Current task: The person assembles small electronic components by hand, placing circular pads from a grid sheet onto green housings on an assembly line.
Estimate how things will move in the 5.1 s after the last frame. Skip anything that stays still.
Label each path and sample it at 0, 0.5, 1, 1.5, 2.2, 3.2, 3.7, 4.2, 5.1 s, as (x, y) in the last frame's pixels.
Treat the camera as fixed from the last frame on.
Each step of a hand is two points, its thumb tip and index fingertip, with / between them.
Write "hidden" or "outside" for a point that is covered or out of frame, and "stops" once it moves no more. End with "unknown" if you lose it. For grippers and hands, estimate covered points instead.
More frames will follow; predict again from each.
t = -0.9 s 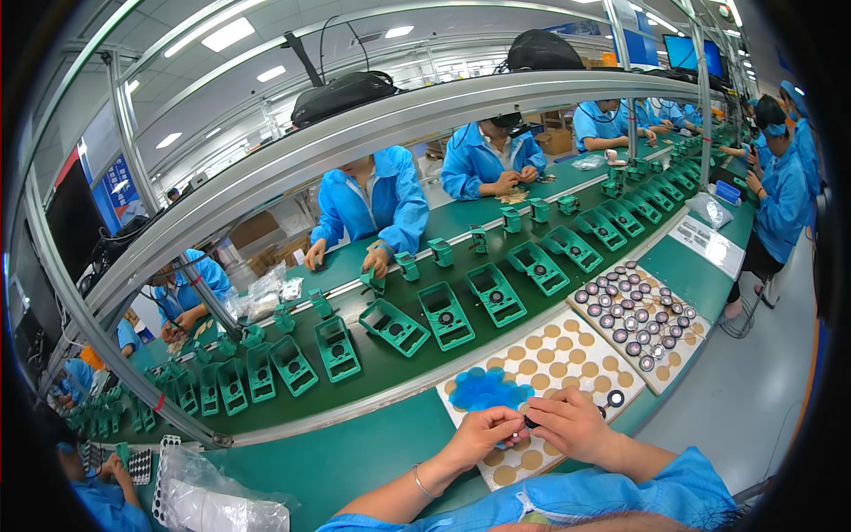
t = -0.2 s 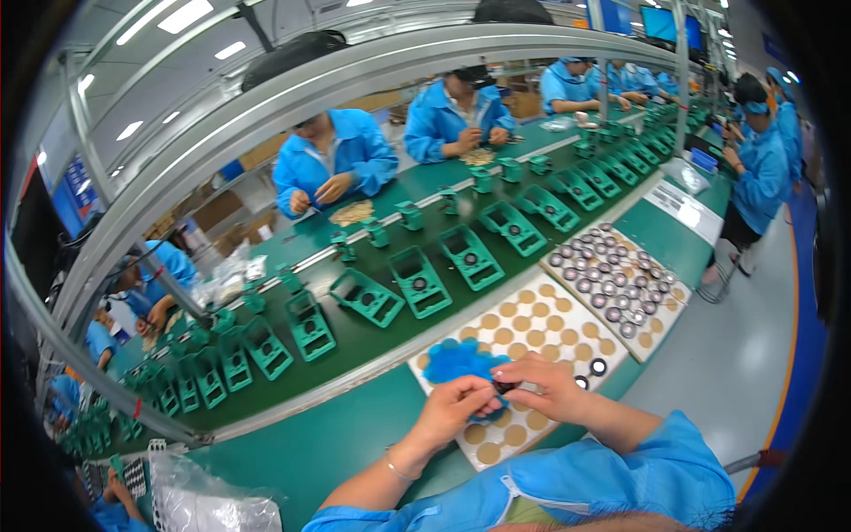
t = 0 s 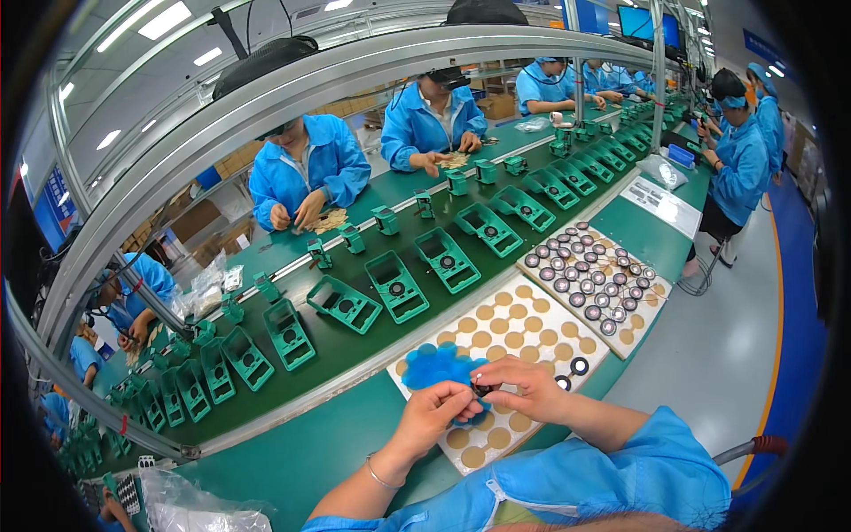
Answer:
small round black speaker: (483, 388) (476, 400) (507, 351) (497, 346) (329, 322) hidden hidden hidden hidden
left hand: (466, 393)/(476, 400) (462, 397)/(470, 402) (454, 398)/(456, 403) (412, 359)/(402, 350) (359, 367)/(356, 351) (369, 371)/(363, 348) (367, 369)/(365, 346) (363, 366)/(364, 343) (355, 334)/(356, 327)
right hand: (488, 403)/(476, 380) (487, 410)/(473, 392) (513, 362)/(505, 341) (512, 355)/(504, 335) (358, 321)/(351, 312) (361, 324)/(357, 319) (367, 323)/(358, 317) (369, 335)/(360, 314) (552, 365)/(547, 360)

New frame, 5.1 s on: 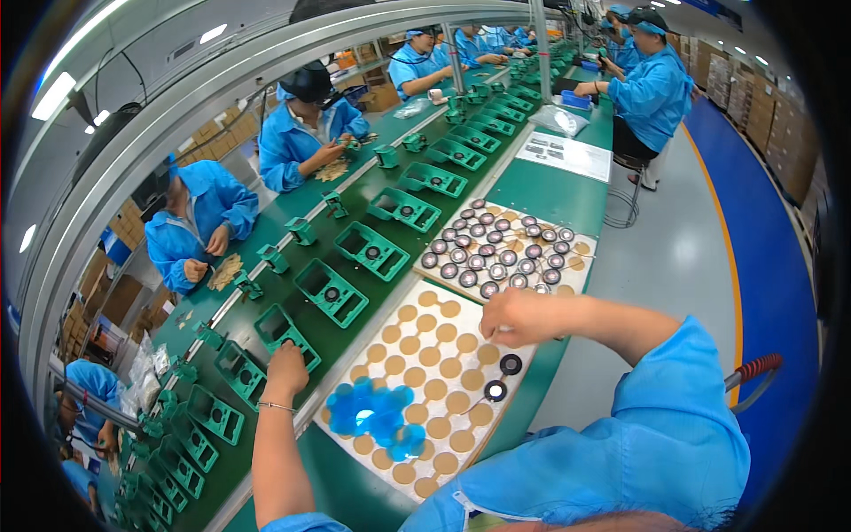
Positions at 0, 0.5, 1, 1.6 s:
green plastic housing: (286, 336) (286, 338) (242, 379) (242, 379)
small round black speaker: (511, 363) hidden hidden (406, 424)
left hand: (297, 365)/(296, 358) (319, 369)/(317, 358) (439, 435)/(437, 407) (390, 433)/(400, 418)
right hand: (494, 339)/(488, 335) (509, 378)/(502, 373) (482, 378)/(478, 373) (417, 442)/(391, 425)

